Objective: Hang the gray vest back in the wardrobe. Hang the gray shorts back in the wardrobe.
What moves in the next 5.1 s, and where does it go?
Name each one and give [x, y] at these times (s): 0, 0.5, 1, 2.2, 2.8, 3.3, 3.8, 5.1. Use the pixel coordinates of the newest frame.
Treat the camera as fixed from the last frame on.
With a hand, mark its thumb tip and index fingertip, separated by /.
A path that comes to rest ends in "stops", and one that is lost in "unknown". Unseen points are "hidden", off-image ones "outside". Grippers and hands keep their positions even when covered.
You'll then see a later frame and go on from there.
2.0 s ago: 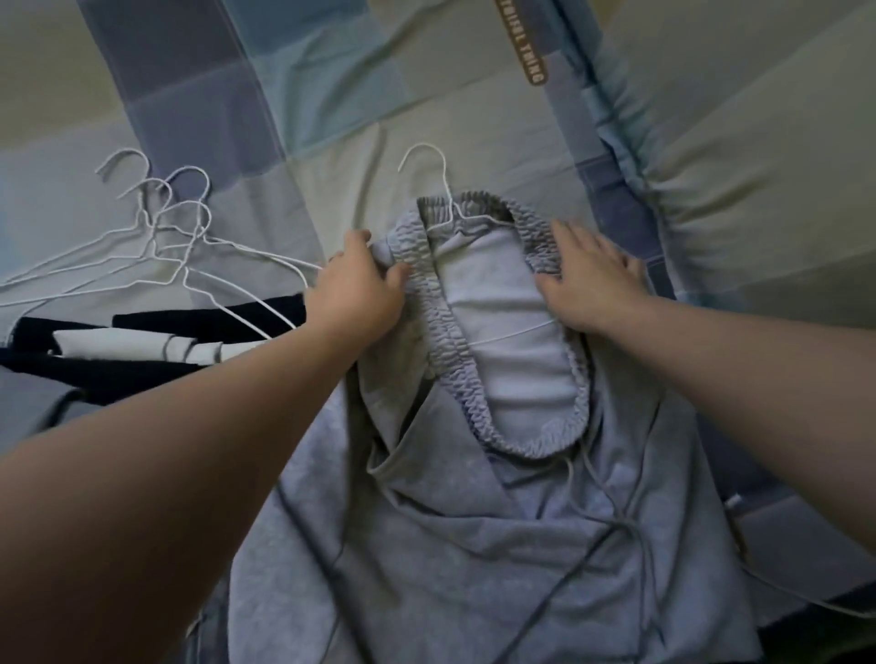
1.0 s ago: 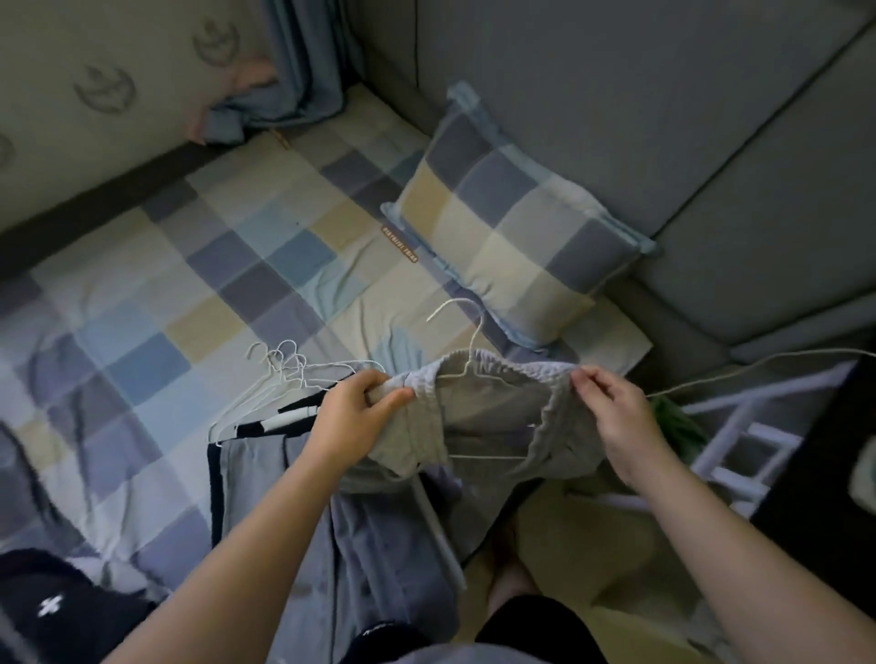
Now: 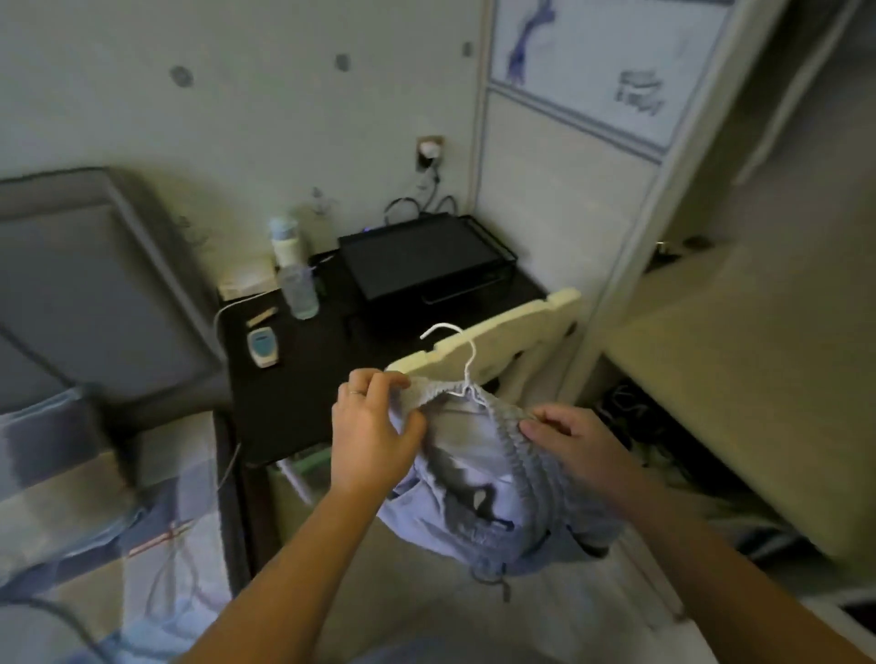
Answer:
light gray drawstring garment on hanger: [486, 486] [823, 450] outside outside outside outside outside hidden
left hand: [421, 410]/[408, 389] [799, 377]/[802, 376] outside outside outside outside outside [10, 350]/outside
right hand: [519, 422]/[528, 448] outside outside unknown

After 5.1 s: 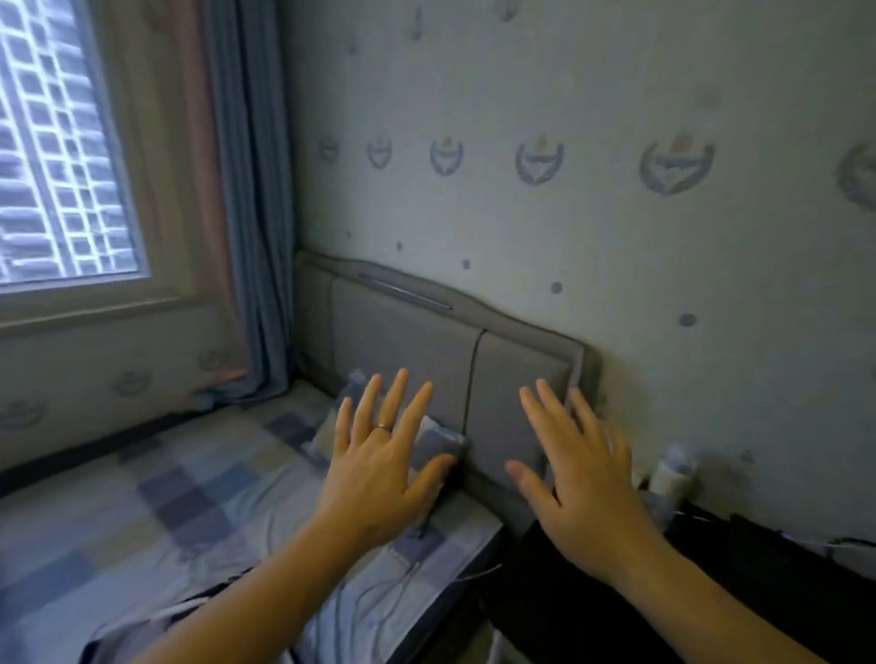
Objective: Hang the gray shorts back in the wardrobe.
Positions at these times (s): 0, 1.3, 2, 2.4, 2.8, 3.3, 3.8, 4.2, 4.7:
gray denim shorts on hanger: hidden [155, 655] outside outside outside outside outside outside hidden
left hand: [446, 449]/[425, 377] [116, 623]/[90, 626] [110, 629]/[87, 640] [98, 597]/[73, 623] [43, 601]/[39, 626] [38, 596]/[44, 611] [257, 631]/[255, 646] outside unknown
right hand: [514, 456]/[524, 382] [221, 566]/[230, 542] [250, 594]/[248, 596] [251, 570]/[248, 566] [241, 593]/[241, 590] [233, 614]/[234, 613] outside outside unknown

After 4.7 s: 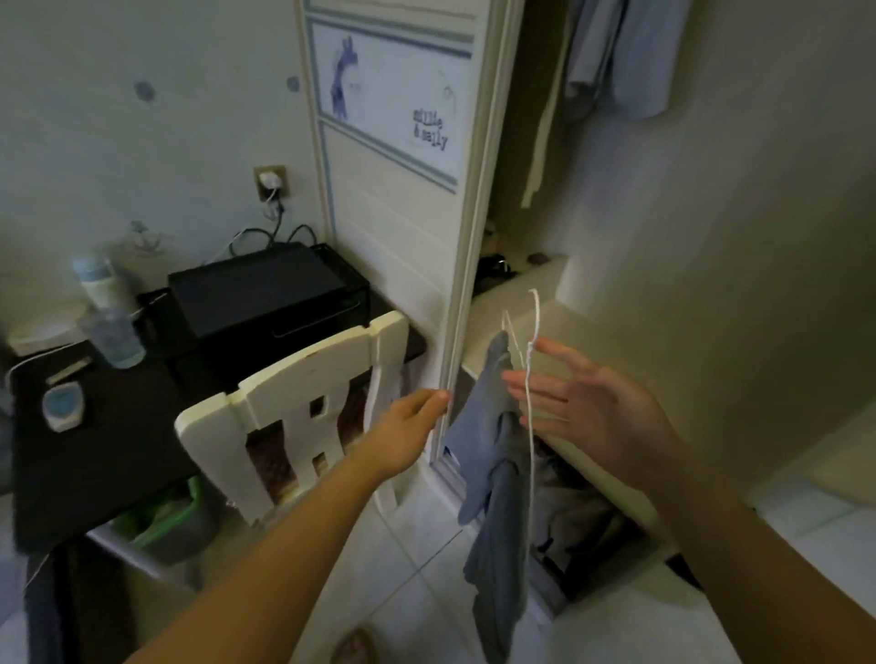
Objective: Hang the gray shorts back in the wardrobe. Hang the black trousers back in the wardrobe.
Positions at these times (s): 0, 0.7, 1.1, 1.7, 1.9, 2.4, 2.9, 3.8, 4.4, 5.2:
gray denim shorts on hanger: [493, 493] [547, 269] [661, 116] outside outside outside outside outside hidden hidden
left hand: [445, 391]/[454, 395] [552, 133]/[568, 151] outside outside outside outside outside outside outside unknown
right hand: [566, 373]/[526, 342] [699, 39]/[703, 30] outside outside outside outside outside outside outside outside

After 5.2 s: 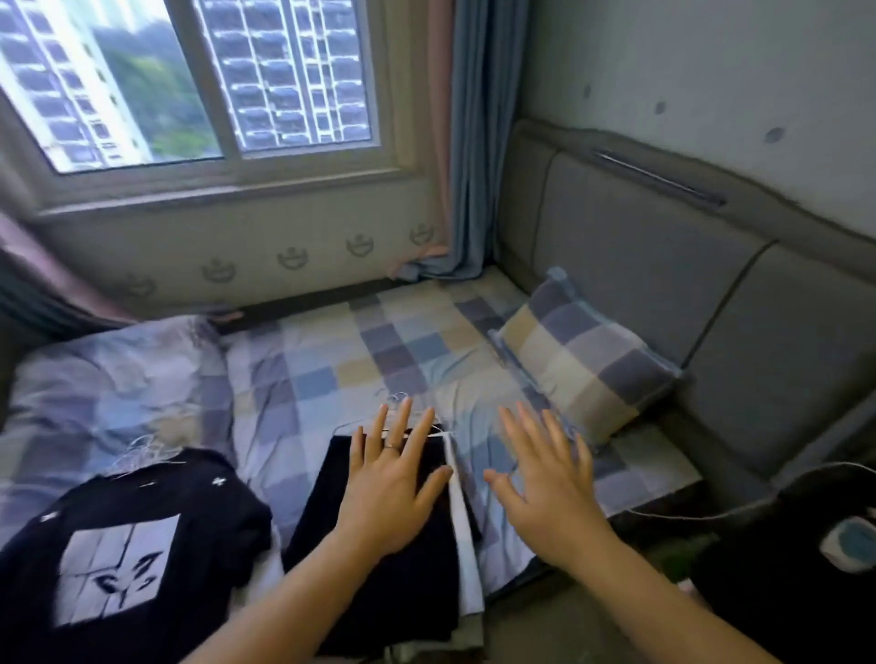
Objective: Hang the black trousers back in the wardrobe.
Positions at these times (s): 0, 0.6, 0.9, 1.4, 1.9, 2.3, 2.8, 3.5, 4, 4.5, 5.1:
black trousers on hanger: [383, 561] [383, 561] [383, 561] [383, 561] [382, 548] [376, 542] [356, 548] outside outside hidden hidden
left hand: [446, 463]/[428, 403] [361, 407]/[339, 395] [352, 431]/[336, 423] [347, 454]/[334, 445] [337, 416]/[329, 430] [314, 407]/[312, 418] [288, 411]/[289, 423] [458, 492]/[456, 501] outside unknown
right hand: [490, 466]/[503, 400] [430, 396]/[437, 370] [423, 425]/[429, 404] [424, 449]/[434, 434] [430, 425]/[430, 427] [429, 415]/[429, 412] [437, 466]/[433, 463] outside unknown

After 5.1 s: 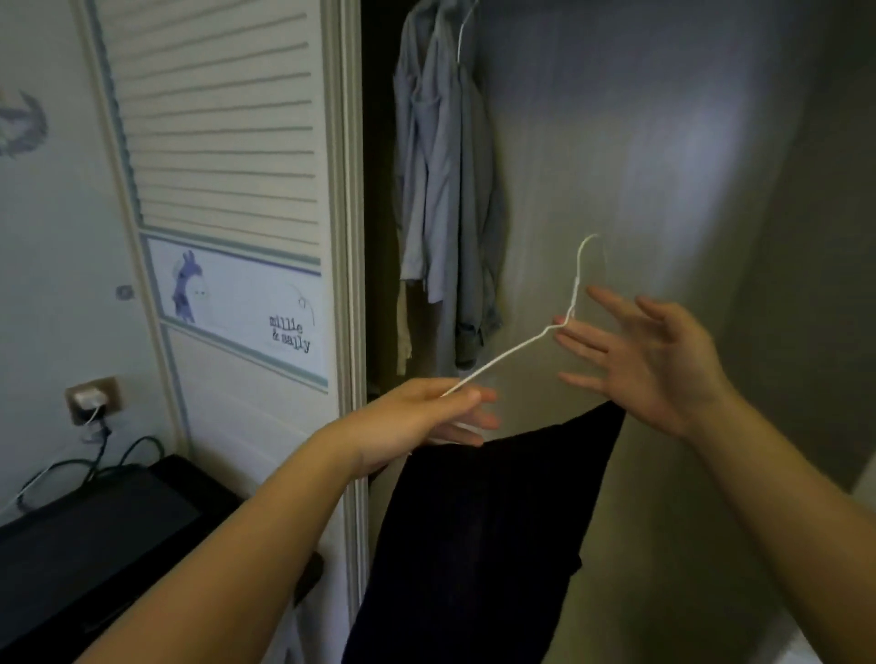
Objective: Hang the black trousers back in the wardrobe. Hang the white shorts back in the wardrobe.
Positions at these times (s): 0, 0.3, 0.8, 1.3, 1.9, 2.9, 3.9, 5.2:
black trousers on hanger: [479, 548] [498, 415] [522, 214] [526, 122] [512, 140] [446, 145] hidden hidden
left hand: [476, 382]/[496, 397] [455, 248]/[481, 261] [486, 48]/[502, 66] outside [500, 1]/outside [440, 46]/[450, 1] [9, 26]/outside unknown
right hand: [631, 304]/[579, 286] [608, 166]/[572, 166] outside outside outside [459, 30]/[458, 3] [113, 12]/outside unknown

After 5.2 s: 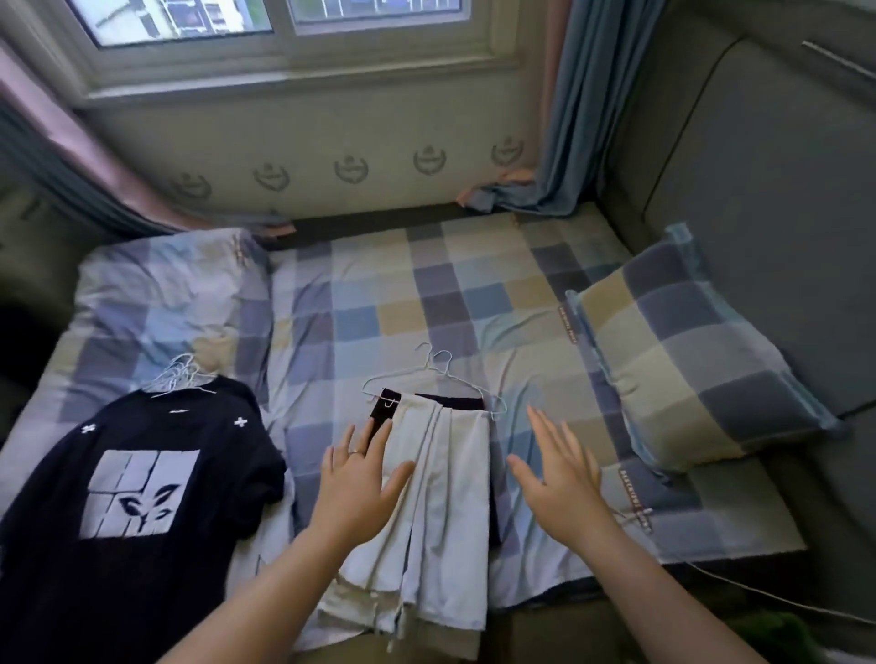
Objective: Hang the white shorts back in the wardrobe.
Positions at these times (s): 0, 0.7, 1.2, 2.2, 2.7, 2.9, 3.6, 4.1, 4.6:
white shorts on hanger: [427, 513] [427, 513] [432, 495] [395, 521] [418, 593] outside outside hidden hidden
left hand: [411, 457]/[387, 414] [398, 429]/[386, 416] [398, 386]/[381, 384] [351, 387]/[351, 392] [424, 462]/[417, 464] [488, 588]/[475, 580] unknown
right hand: [511, 450]/[528, 400] [474, 439]/[486, 420] [494, 403]/[506, 403] [508, 492]/[511, 486] outside outside unknown

